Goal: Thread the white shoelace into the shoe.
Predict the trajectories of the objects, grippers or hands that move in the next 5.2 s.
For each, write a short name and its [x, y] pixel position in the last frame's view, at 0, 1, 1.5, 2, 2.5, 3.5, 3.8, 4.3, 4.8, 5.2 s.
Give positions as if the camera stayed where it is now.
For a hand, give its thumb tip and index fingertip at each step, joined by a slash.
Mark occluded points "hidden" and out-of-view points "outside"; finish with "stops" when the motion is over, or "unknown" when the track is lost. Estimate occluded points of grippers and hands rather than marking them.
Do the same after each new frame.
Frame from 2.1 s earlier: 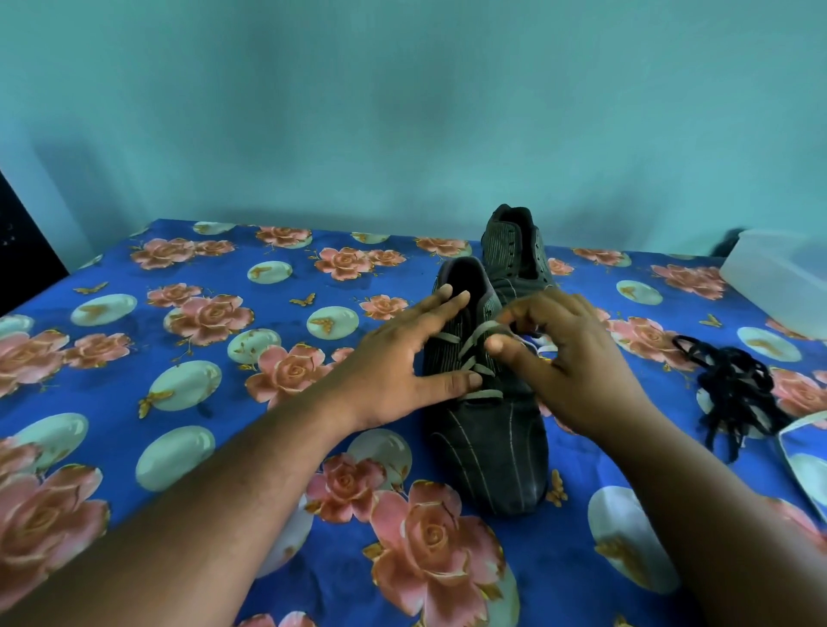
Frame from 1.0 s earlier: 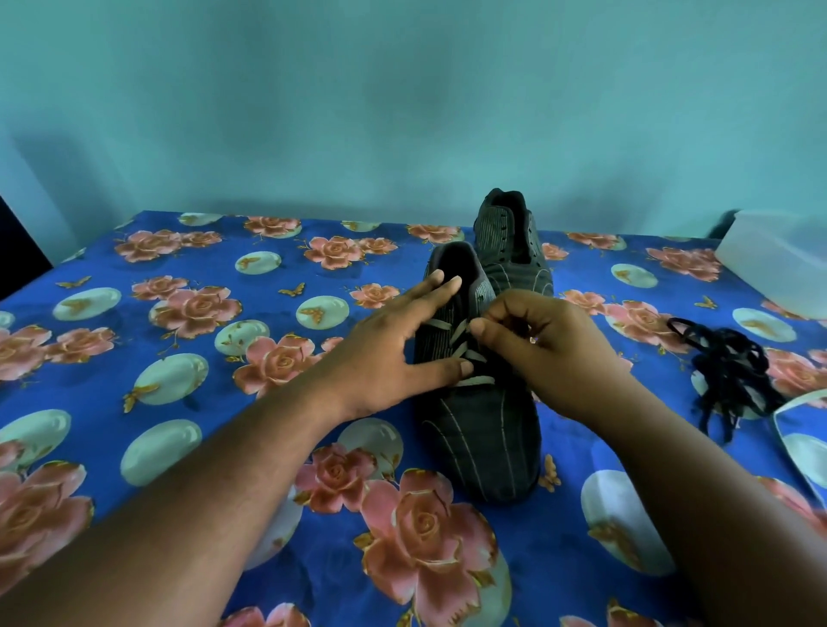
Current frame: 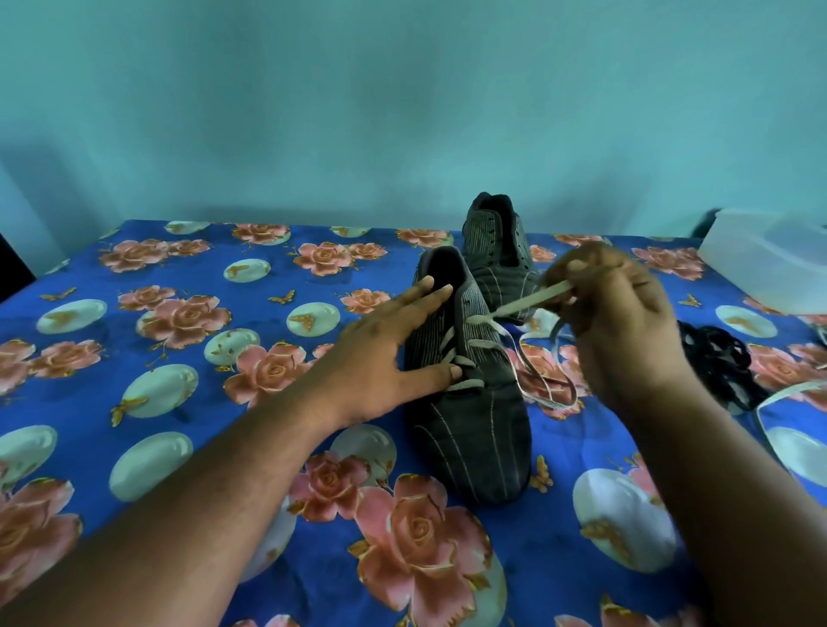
white shoelace: [498, 331] [456, 352] [444, 347] [439, 343] [449, 350] [433, 344] [452, 349] [445, 354] [456, 374] hidden
left hand: [462, 375]/[451, 284] [441, 337]/[427, 355] [405, 323]/[390, 349] [399, 292]/[396, 319] [435, 295]/[428, 327] [336, 247]/[321, 242] [443, 310]/[430, 319] [355, 260]/[367, 272] [338, 105]/[364, 132] unknown
right hand: [568, 272]/[563, 297] [497, 321]/[460, 286] [502, 315]/[464, 280] [499, 318]/[466, 280] [496, 319]/[465, 281] [494, 320]/[465, 282] [492, 321]/[465, 281] [480, 358]/[493, 338] [559, 277]/[561, 250] unknown

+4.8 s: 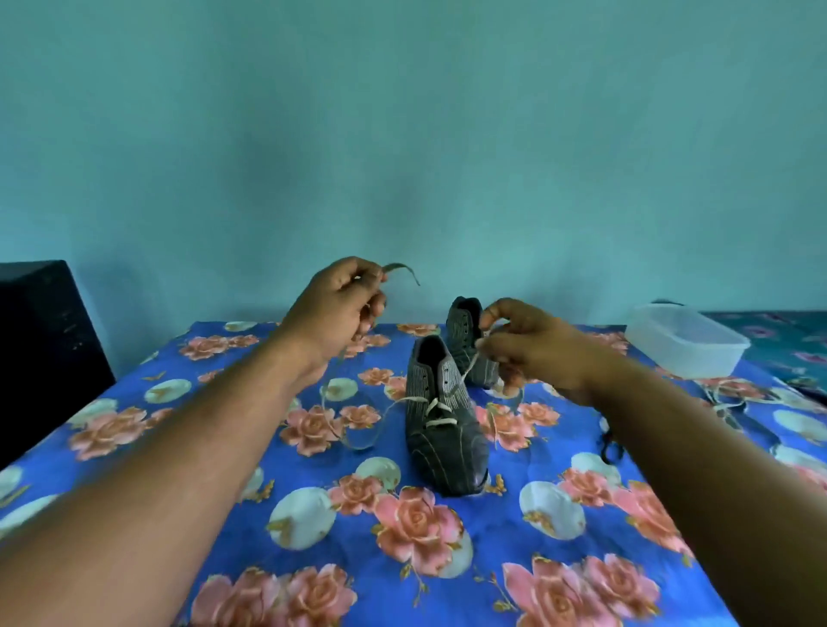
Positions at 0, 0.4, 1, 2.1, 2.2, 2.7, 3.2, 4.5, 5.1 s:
white shoelace: [433, 403] [443, 408] [444, 276] [438, 408] stops
left hand: [373, 275]/[385, 286] outside/[413, 3] outside [438, 401]/[422, 392] [437, 399]/[422, 389] [436, 416]/[425, 406] [438, 409]/[427, 409] [439, 415]/[428, 360] [438, 414]/[428, 360]
right hand: [484, 350]/[485, 336] [519, 71]/[502, 68] outside [442, 405]/[445, 393] [440, 407]/[444, 401] [455, 404]/[459, 411] [458, 400]/[461, 410] [455, 397]/[465, 407] [448, 401]/[453, 402]

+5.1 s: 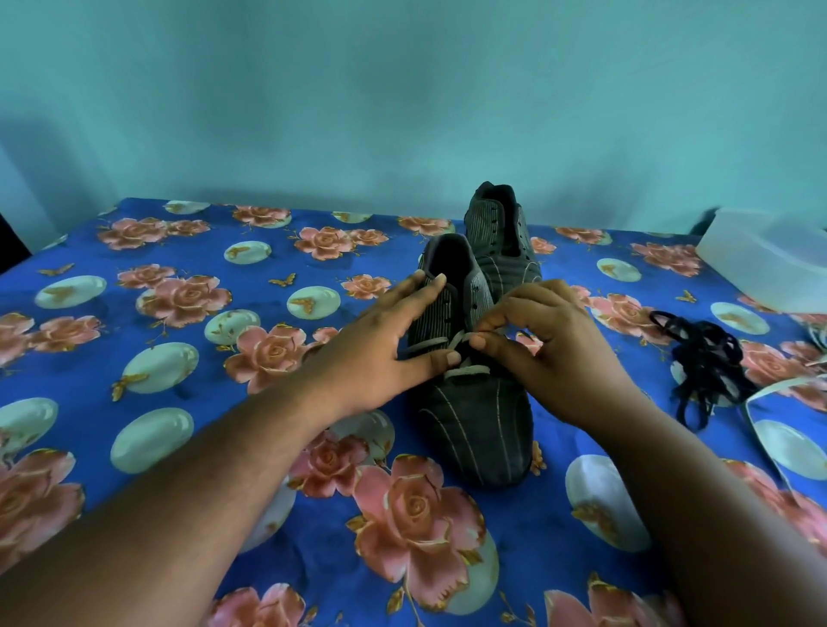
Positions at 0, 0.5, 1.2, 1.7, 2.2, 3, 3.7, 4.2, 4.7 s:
white shoelace: [461, 346] [474, 336] [471, 337] [475, 339] [462, 345] [461, 340] [461, 340] [492, 341] [458, 350]
left hand: [456, 355]/[443, 271] [457, 356]/[443, 271] [457, 359]/[446, 273] [458, 357]/[448, 271] [459, 360]/[448, 272] [459, 358]/[447, 271] [464, 348]/[443, 309] [463, 345]/[444, 331] [440, 337]/[431, 360]
right hand: [473, 336]/[478, 337] [496, 316]/[499, 301] [466, 335]/[474, 327] [455, 350]/[460, 332] [463, 344]/[483, 351] [475, 329]/[481, 328] [474, 328]/[489, 342] [526, 311]/[534, 325] [478, 345]/[477, 287]

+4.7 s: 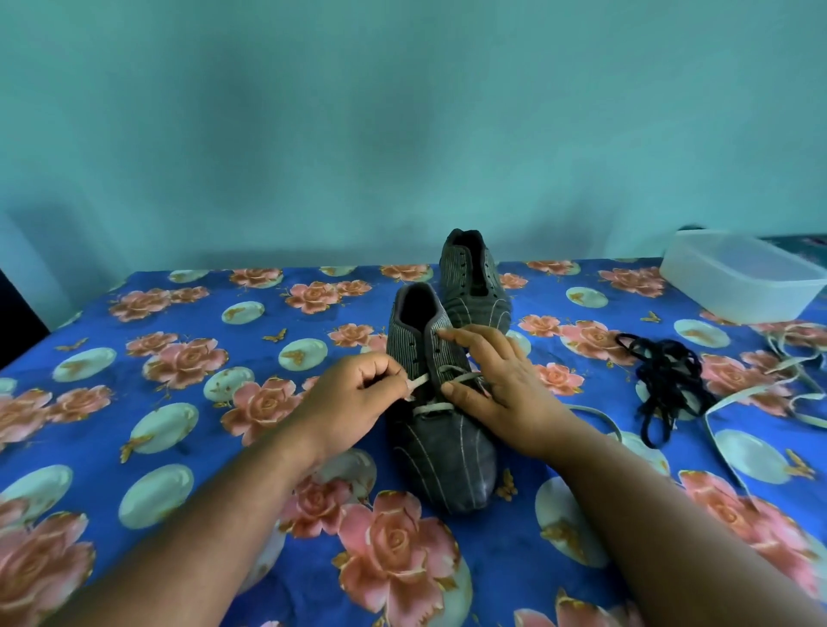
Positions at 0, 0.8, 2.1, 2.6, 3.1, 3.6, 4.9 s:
white shoelace: [429, 388] [418, 387] [409, 386] [409, 386] [428, 389] [410, 392] [418, 404]
left hand: [412, 378]/[405, 400] [384, 381]/[371, 410] [347, 387]/[332, 410] [357, 404]/[343, 419] [422, 375]/[402, 391] [372, 387]/[360, 395] [434, 431]/[399, 333]
right hand: [445, 382]/[443, 330] [449, 383]/[446, 327] [446, 382]/[448, 326] [447, 383]/[447, 327] [447, 383]/[449, 327] [446, 384]/[448, 329] [420, 398]/[418, 403]

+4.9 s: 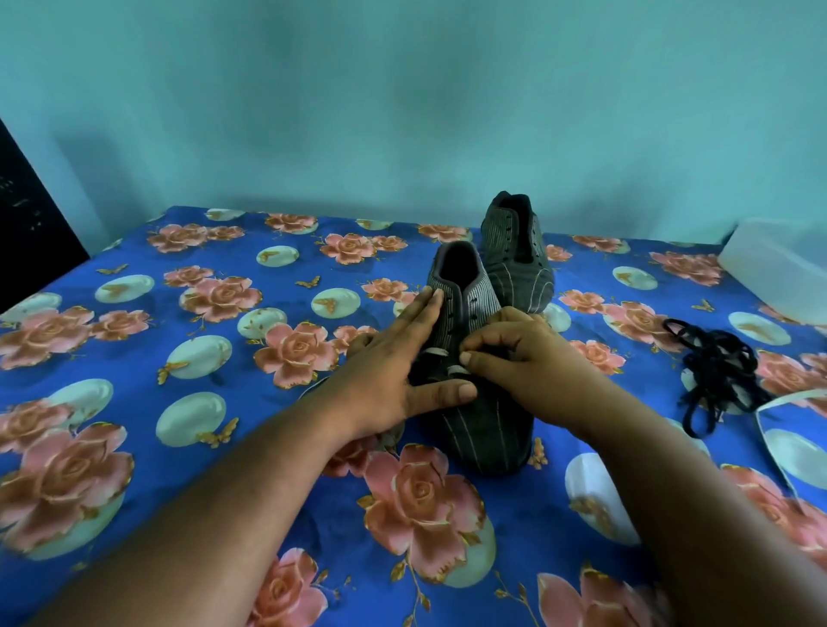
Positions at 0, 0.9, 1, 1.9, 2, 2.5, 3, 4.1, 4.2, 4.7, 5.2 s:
white shoelace: [455, 363] [465, 358] [474, 354] [471, 353] [470, 355] [478, 351] [488, 352] [487, 356] [503, 360] [487, 360] [483, 340]
left hand: [473, 390]/[441, 290] [473, 389]/[444, 290] [474, 390]/[445, 289] [475, 389]/[443, 290] [475, 389]/[444, 289] [475, 389]/[443, 290] [476, 391]/[442, 290] [478, 394]/[443, 291] [478, 392]/[442, 290] [475, 366]/[465, 353] [478, 355]/[466, 366]
right hand: [457, 358]/[456, 362] [468, 330]/[480, 345] [483, 328]/[492, 344] [484, 323]/[488, 325] [476, 338]/[486, 341] [494, 326]/[495, 314] [543, 313]/[547, 324] [515, 312]/[518, 324] [562, 285]/[561, 300] [492, 366]/[501, 361] [493, 334]/[484, 313]

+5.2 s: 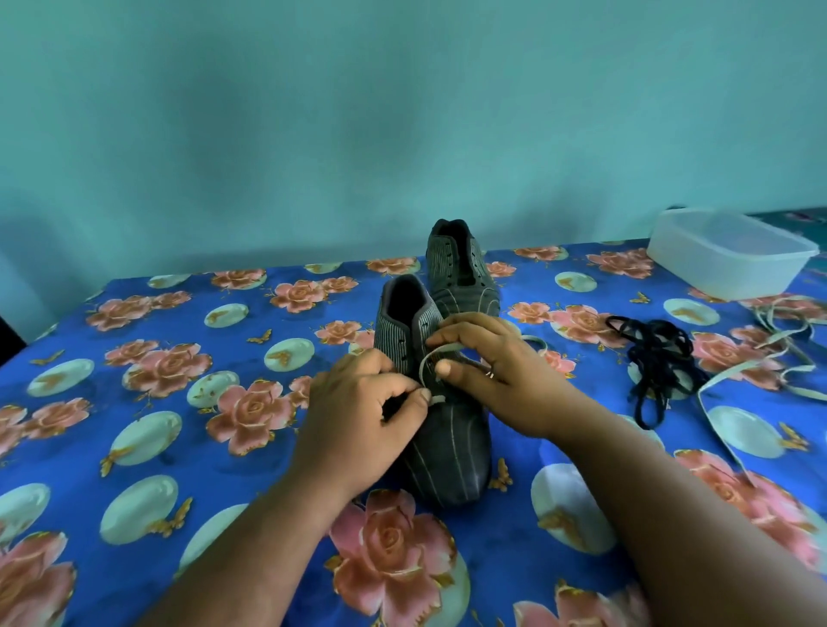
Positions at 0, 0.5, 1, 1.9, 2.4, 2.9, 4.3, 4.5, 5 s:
white shoelace: [430, 371] [426, 374] [417, 378] [396, 383] [396, 379] [399, 379] [401, 380] [400, 382] [391, 402]
left hand: [427, 388]/[420, 400] [415, 364]/[412, 402] [416, 362]/[401, 412] [365, 335]/[370, 358] [325, 329]/[332, 334] [367, 347]/[367, 359] [292, 316]/[296, 335] [359, 344]/[344, 329] [288, 318]/[293, 340]
right hand: [439, 364]/[430, 344] [440, 397]/[431, 344] stops

